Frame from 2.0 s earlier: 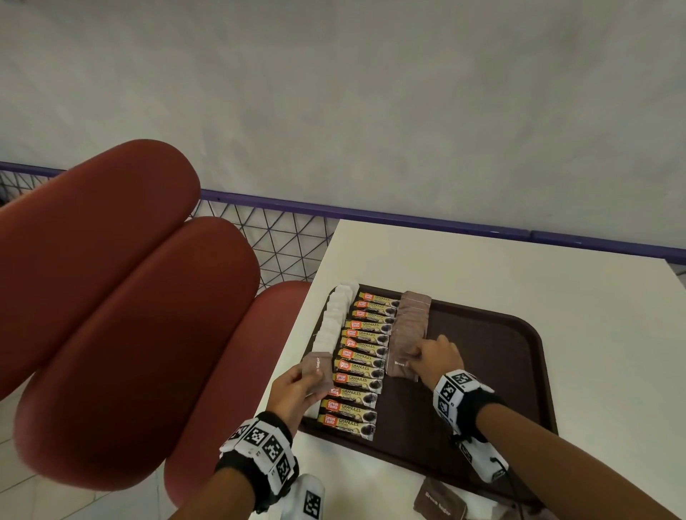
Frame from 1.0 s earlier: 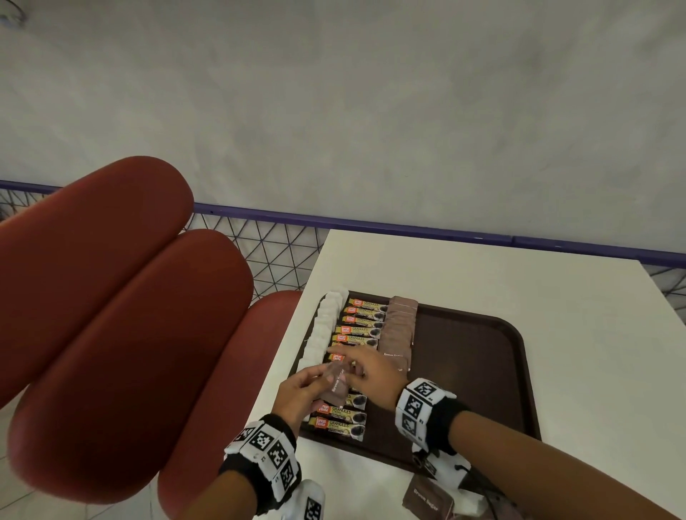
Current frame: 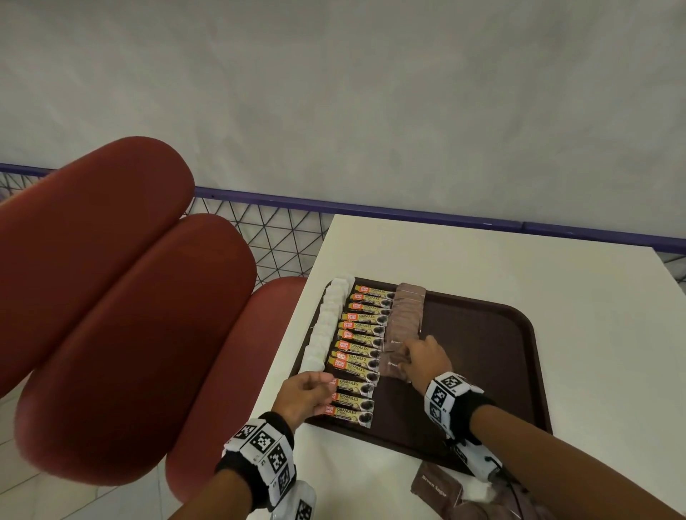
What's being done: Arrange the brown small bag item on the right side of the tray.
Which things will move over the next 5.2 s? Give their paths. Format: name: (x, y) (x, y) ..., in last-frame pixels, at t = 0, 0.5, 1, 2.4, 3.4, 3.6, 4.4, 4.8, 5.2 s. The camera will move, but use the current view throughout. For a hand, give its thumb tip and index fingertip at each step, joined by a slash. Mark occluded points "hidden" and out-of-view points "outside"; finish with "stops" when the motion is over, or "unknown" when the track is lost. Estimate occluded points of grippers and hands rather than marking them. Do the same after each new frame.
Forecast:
bunch of brown sugar packets: hidden outside outside outside (449, 518) (444, 512) (458, 493) (450, 451) (416, 455)
left hand: (334, 385)/(334, 377) (381, 449)/(390, 442) outside/(423, 462) outside/(436, 463) outside/(441, 445) (442, 516)/(435, 446) (406, 470)/(396, 446) (413, 431)/(430, 445) (382, 400)/(425, 425)
right hand: (403, 358)/(406, 348) (422, 369)/(426, 351) (500, 512)/(498, 472) (498, 515)/(478, 465) outside/(438, 476) outside/(437, 481) (448, 518)/(440, 465) (437, 444)/(455, 401) (406, 441)/(414, 407)

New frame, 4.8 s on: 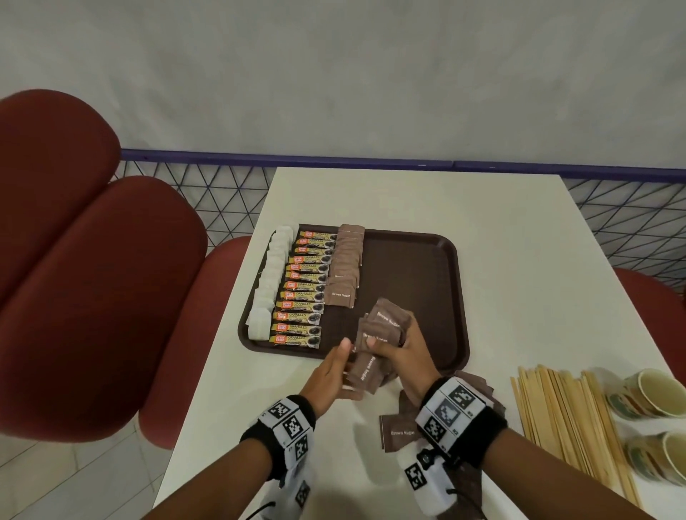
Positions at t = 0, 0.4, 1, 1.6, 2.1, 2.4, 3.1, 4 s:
bunch of brown sugar packets: (376, 345) (349, 353) (331, 364) (300, 366) (280, 372) (280, 372) (298, 370) (296, 362)
brown sugar packet: hidden hidden (343, 352) (355, 312) (339, 304) (340, 304) (335, 305) hidden
brown sugar packet: hidden hidden hidden (305, 344) (283, 350) (286, 350) (313, 341) (346, 304)
left hand: (347, 337)/(367, 350) (320, 317)/(360, 333) (331, 342)/(336, 330) (305, 353)/(305, 334) (284, 360)/(284, 339) (285, 361)/(282, 339) (310, 352)/(305, 332) (302, 353)/(302, 335)
right hand: (367, 343)/(381, 309) (343, 346)/(348, 319) (339, 357)/(353, 330) (359, 309)/(363, 307) (347, 303)/(351, 299) (350, 299)/(356, 294) (322, 325)/(327, 310) (357, 305)/(354, 296)

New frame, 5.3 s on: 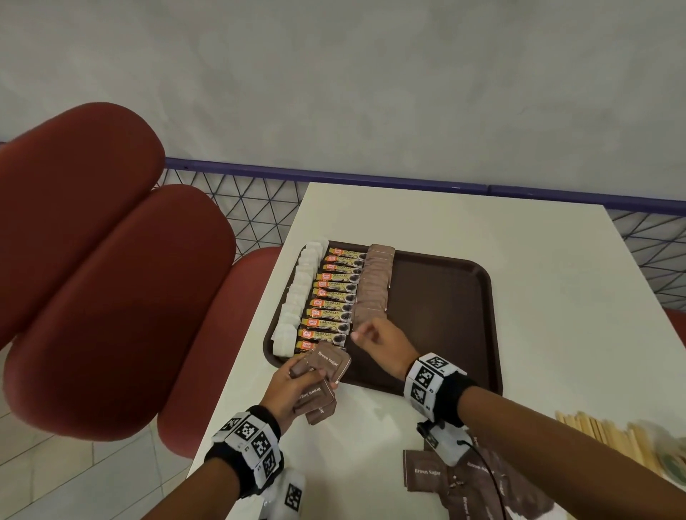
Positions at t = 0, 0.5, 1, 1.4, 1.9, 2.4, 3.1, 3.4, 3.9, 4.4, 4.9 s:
bunch of brown sugar packets: (319, 385) (317, 383) (305, 386) (302, 389) (311, 381) (325, 375) (316, 376) (306, 374) (299, 375) (305, 366) (316, 368)
brown sugar packet: (330, 361) (370, 329) (364, 336) (363, 336) (365, 338) (366, 340) hidden hidden hidden hidden hidden
brown sugar packet: hidden hidden hidden hidden hidden (332, 377) (365, 336) (366, 344) (359, 344) hidden hidden
brown sugar packet: hidden hidden hidden hidden hidden hidden hidden hidden (309, 374) (321, 360) (346, 344)
left hand: (325, 373)/(325, 356) (326, 364)/(328, 354) (310, 361)/(313, 355) (307, 364)/(309, 357) (316, 357)/(313, 348) (326, 347)/(319, 338) (323, 373)/(318, 352) (312, 366)/(310, 355) (303, 361)/(301, 351) (317, 358)/(310, 343) (325, 357)/(327, 348)
right hand: (351, 334)/(357, 333) (374, 334)/(376, 331) (371, 331)/(378, 327) (371, 329)/(381, 309) (345, 343)/(353, 338) (325, 379)/(343, 361) (369, 342)/(380, 337) (376, 338)/(373, 333) (368, 343)/(365, 318) (339, 340)/(345, 325) (348, 352)/(348, 336)

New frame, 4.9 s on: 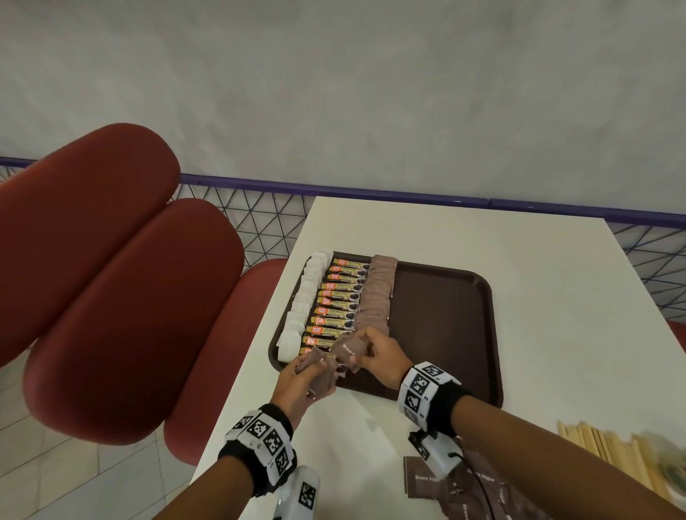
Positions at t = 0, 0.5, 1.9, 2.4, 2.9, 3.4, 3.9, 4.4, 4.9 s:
brown sugar packet: (348, 350) (366, 353) (365, 359) hidden hidden hidden hidden hidden hidden
brown sugar packet: hidden hidden (367, 333) (361, 360) (359, 362) hidden hidden hidden hidden
brown sugar packet: hidden hidden (323, 379) (312, 373) (310, 376) (332, 370) (363, 363) (361, 369) (363, 370)
left hand: (327, 362)/(330, 354) (313, 366)/(316, 357) (327, 367)/(329, 360) (312, 366)/(307, 360) (305, 368)/(298, 357) (332, 363)/(326, 348) (318, 361)/(314, 345) (332, 383)/(330, 368) (397, 442)/(405, 426)
right hand: (350, 357)/(350, 342) (370, 351)/(371, 349) (369, 339)/(378, 335) (365, 354)/(359, 349) (364, 348)/(359, 326) (337, 367)/(326, 339) (368, 362)/(367, 360) (365, 358)/(371, 339) (451, 410)/(460, 396)

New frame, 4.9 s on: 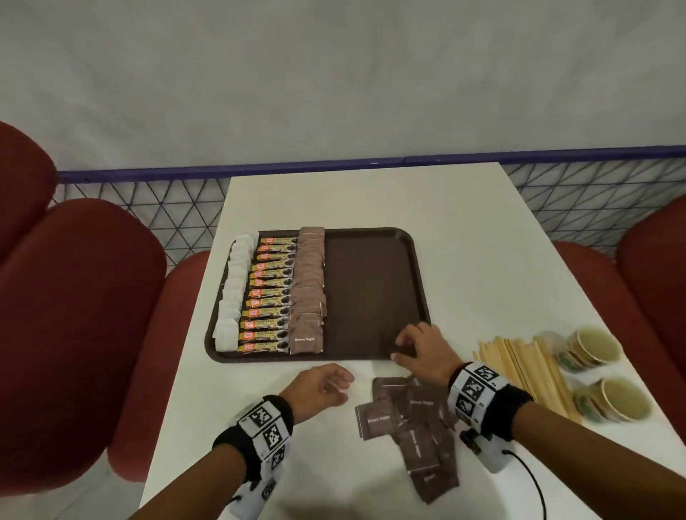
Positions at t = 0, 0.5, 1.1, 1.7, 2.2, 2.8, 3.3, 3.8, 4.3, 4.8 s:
handful of brown sugar packets: (394, 410) (399, 413) (375, 394) (366, 384) (336, 384) (307, 373) (304, 376) (257, 390) stops
brown sugar packet: hidden hidden hidden hidden hidden (302, 345) (310, 333) (306, 334) stops
left hand: (347, 396)/(352, 380) (386, 431)/(383, 369) (372, 412)/(370, 375) (345, 388)/(345, 374) (338, 346)/(339, 344) (310, 356)/(317, 347) (314, 379)/(315, 358) (266, 388)/(264, 362) stops
right hand: (390, 355)/(397, 341) (420, 443)/(402, 362) (389, 393)/(381, 367) (374, 392)/(363, 373) (336, 384)/(332, 351) (305, 350)/(300, 333) (318, 328)/(310, 316) (314, 328)/(298, 325) (305, 334)/(289, 317) (305, 331)/(294, 313)

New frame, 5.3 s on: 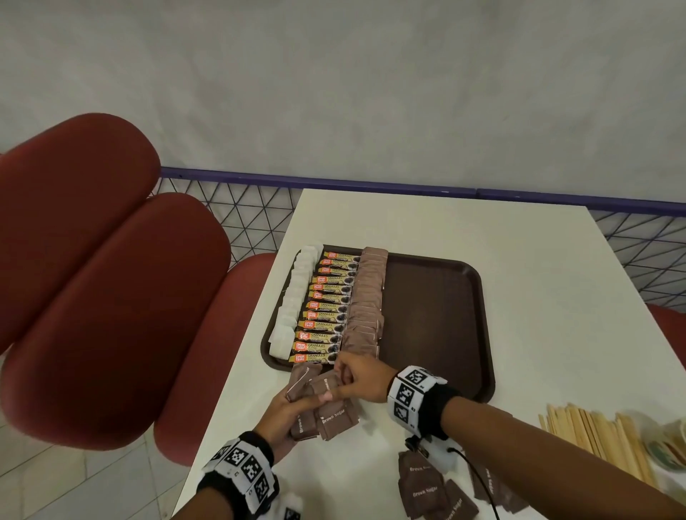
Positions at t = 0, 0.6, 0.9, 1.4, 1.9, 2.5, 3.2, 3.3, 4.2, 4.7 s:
handful of brown sugar packets: (320, 402) (315, 403) (303, 401) (306, 400) (326, 361) (350, 342) (344, 324) (345, 323) (315, 319) (327, 317)
brown sugar packet: (328, 387) (359, 339) (361, 357) (355, 363) (357, 365) stops
brown sugar packet: hidden (321, 392) (308, 390) (312, 389) (330, 348) (355, 326) (356, 308) (371, 299) (401, 261) (400, 260)
left hand: (332, 403)/(332, 375) (325, 406)/(323, 377) (312, 404)/(309, 374) (315, 402)/(316, 377) (333, 359)/(334, 340) (359, 333)/(361, 320) (356, 325)/(354, 307) (353, 324)/(351, 308) (321, 319)/(321, 303) (334, 318)/(333, 302)
right hand: (324, 396)/(335, 379) (362, 340)/(361, 334) (366, 352)/(358, 343) (360, 353)/(349, 333) (357, 338)/(357, 338) (360, 324)/(366, 323) (362, 312)/(370, 312) (376, 304)/(383, 302) (403, 267)/(411, 267) (403, 262)/(420, 259)

